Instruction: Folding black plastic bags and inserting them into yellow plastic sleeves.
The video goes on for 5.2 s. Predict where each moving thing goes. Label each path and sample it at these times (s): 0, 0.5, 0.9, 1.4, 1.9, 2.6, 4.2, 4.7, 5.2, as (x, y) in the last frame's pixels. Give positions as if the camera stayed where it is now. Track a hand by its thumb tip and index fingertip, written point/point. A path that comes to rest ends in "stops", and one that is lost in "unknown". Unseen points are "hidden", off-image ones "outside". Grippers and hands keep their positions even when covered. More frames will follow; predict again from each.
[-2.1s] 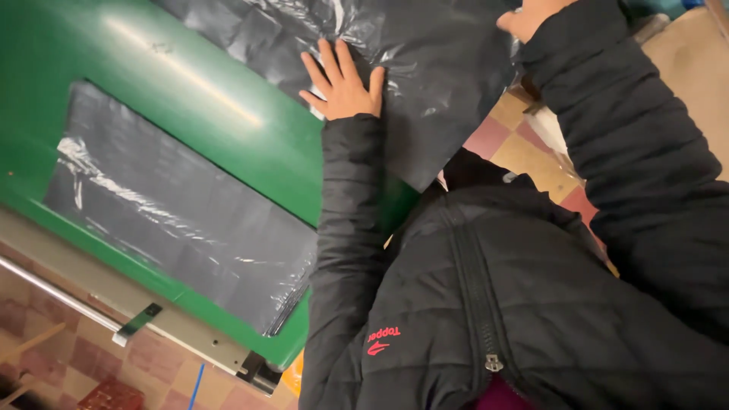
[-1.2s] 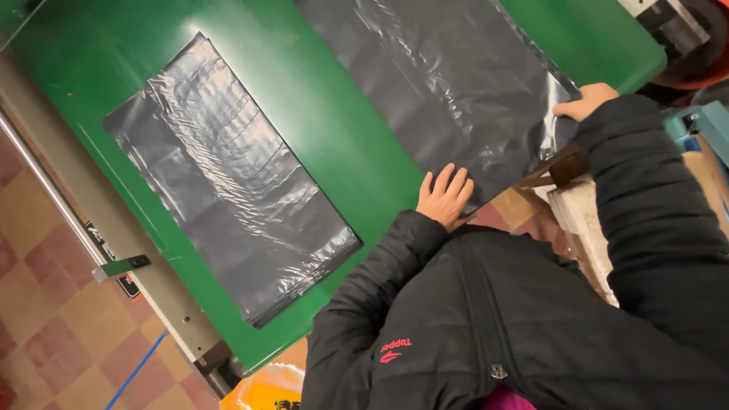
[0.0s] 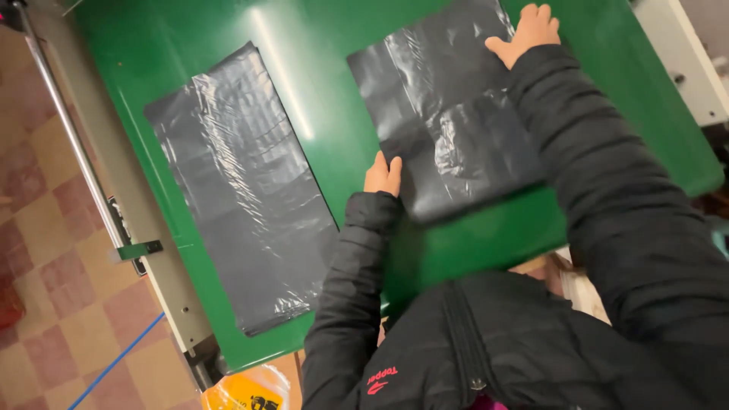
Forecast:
black plastic bag stack: (456, 120) (448, 117) (467, 149) (496, 156) (490, 181) (513, 175) (465, 200) stops
black plastic bag stack: (241, 191) (241, 191) (241, 191) (241, 191) (241, 191) (241, 191) (297, 226) (315, 206) (305, 219)
left hand: (397, 156)/(387, 152) (393, 147)/(384, 161) (387, 147)/(385, 154) (471, 167)/(460, 134) (456, 240)/(447, 232) (447, 173)/(424, 172) (250, 275)/(243, 271) (256, 244)/(251, 242) (250, 242)/(241, 241)
right hand: (492, 39)/(529, 10) (473, 15)/outside (545, 146)/(534, 135) (449, 146)/(447, 124) (473, 247)/(466, 225) (571, 199)/(574, 196) (399, 193)/(397, 209) unknown

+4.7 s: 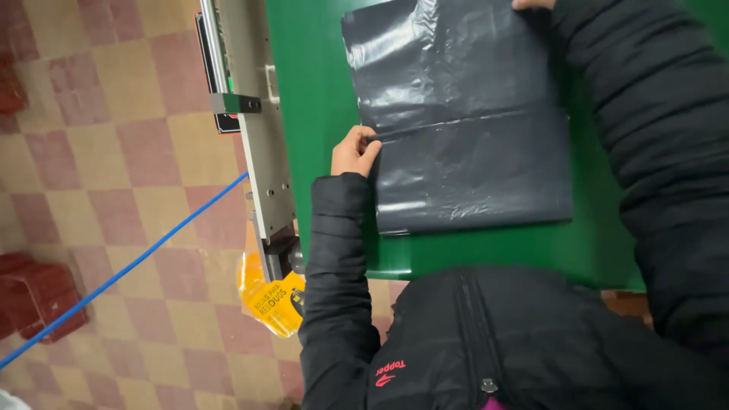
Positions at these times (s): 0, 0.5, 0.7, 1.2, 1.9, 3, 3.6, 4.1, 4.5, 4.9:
black plastic bag stack: (461, 120) (456, 136) (443, 162) (471, 172) (486, 214) hidden hidden hidden (574, 261) (579, 247)
yellow printed plastic sleeve: hidden hidden hidden hidden hidden (245, 350) (262, 317) (239, 320) (434, 208) (455, 177)
left hand: (380, 141)/(373, 136) (370, 134)/(360, 130) (355, 135)/(351, 129) (422, 159)/(415, 131) (459, 257)/(457, 243) (329, 285)/(325, 282) (300, 281)/(302, 283) (254, 317)/(251, 309) (473, 192)/(469, 190) (491, 181)/(485, 178)

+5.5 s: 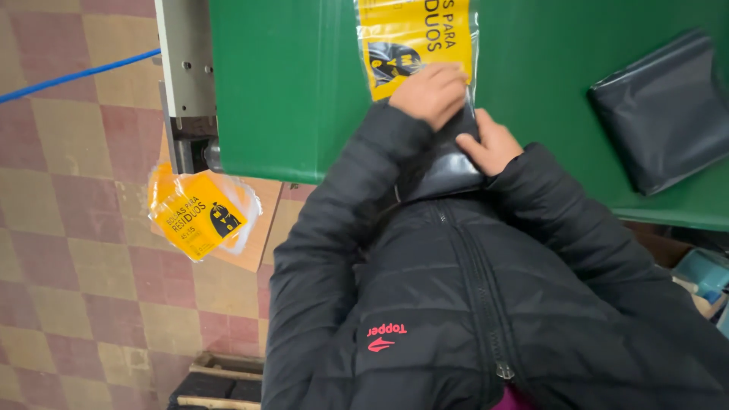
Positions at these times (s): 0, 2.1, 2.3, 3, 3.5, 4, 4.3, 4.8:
black plastic bag stack: (663, 110) hidden hidden (644, 95) (674, 141) (597, 156) (551, 159) (548, 154)
yellow printed plastic sleeve: (416, 40) hidden (340, 93) stops
yellow printed plastic sleeve: (199, 216) (190, 213) (188, 206) (597, 29) (655, 47) (671, 48) (644, 44) (622, 12)
left hand: (459, 94)/(456, 84) (233, 191)/(235, 191) (198, 195)/(194, 192) (544, 77)/(542, 76) (561, 96)/(561, 87) (570, 91)/(566, 76) (583, 97)/(580, 82) (489, 38)/(481, 19)

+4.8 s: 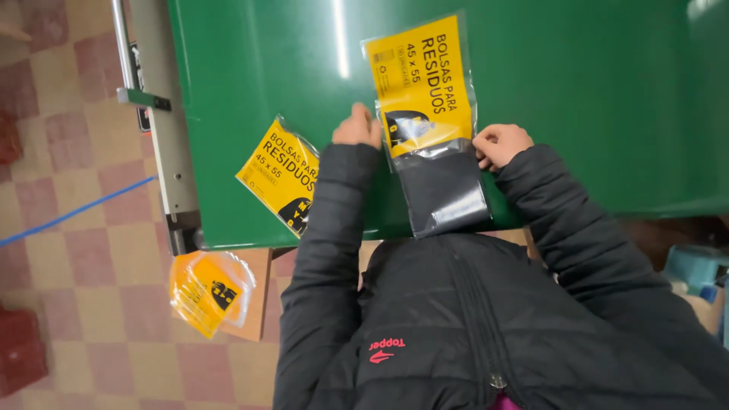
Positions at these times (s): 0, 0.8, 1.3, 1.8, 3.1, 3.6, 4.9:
black plastic bag stack: (444, 191) (410, 177) hidden hidden hidden hidden hidden
yellow printed plastic sleeve: (285, 177) (285, 177) (285, 177) (285, 177) (498, 360) (543, 349) outside
yellow printed plastic sleeve: (421, 89) (401, 153) (282, 192) (298, 176) (507, 354) (551, 339) (607, 340)
left hand: (378, 119)/(367, 108) (362, 193)/(356, 187) (252, 243)/(249, 240) (299, 201)/(277, 166) (509, 358)/(524, 348) (589, 318)/(586, 315) (599, 373)/(647, 363)
right hand: (476, 138)/(476, 144) (454, 147)/(463, 156) (348, 175)/(352, 178) (357, 172)/(363, 172) outside (576, 397)/(576, 395) (579, 397)/(622, 409)

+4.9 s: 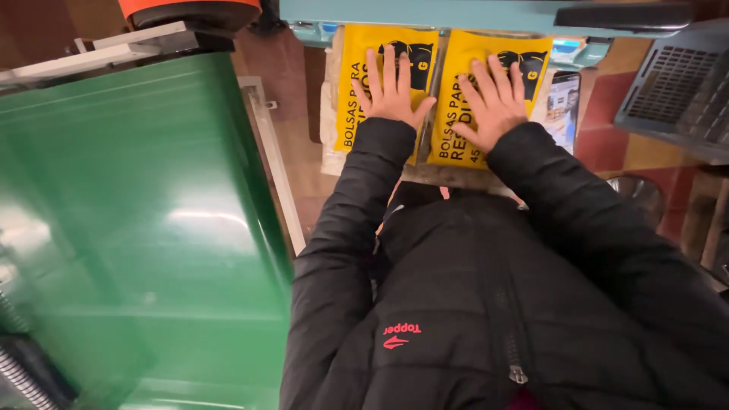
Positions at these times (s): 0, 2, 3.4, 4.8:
yellow printed plastic sleeve: (490, 100) (466, 116) (467, 92) (434, 150)
yellow printed plastic sleeve: (387, 91) (358, 118) (368, 82) (389, 149)
left hand: (430, 97)/(402, 53) (473, 175)/(463, 128) (364, 108)/(342, 91) (378, 151)/(368, 132)

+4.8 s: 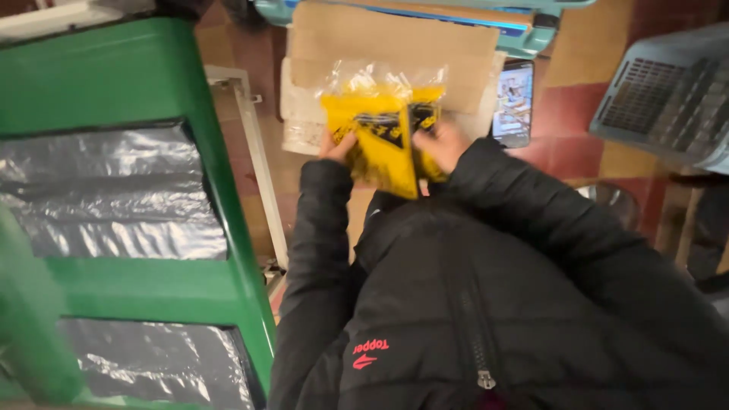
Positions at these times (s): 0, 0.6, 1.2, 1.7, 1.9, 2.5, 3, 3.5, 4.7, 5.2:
yellow printed plastic sleeve: (404, 131) (397, 147) outside hidden hidden hidden hidden hidden hidden hidden
yellow printed plastic sleeve: (367, 134) (380, 155) outside hidden hidden hidden hidden hidden hidden hidden
black plastic bag stack: (160, 364) (160, 364) (160, 364) (160, 364) (183, 364) (178, 341) (182, 348) (201, 298) (212, 314) (220, 314)
left hand: (354, 134)/(346, 116) (358, 158)/(336, 128) (290, 251)/(267, 240) (278, 320)/(262, 323) (248, 370)/(230, 381) (254, 397)/(252, 402) outside (196, 384)/(203, 381) (187, 370)/(178, 370) (255, 371)/(249, 370)
right hand: (417, 134)/(409, 125) (410, 181)/(397, 159) outside (302, 220)/(302, 223) (266, 290)/(266, 288) (218, 324)/(230, 306) (188, 332)/(178, 327) (112, 320)/(94, 320) (182, 386)/(160, 381) (227, 367)/(201, 372)

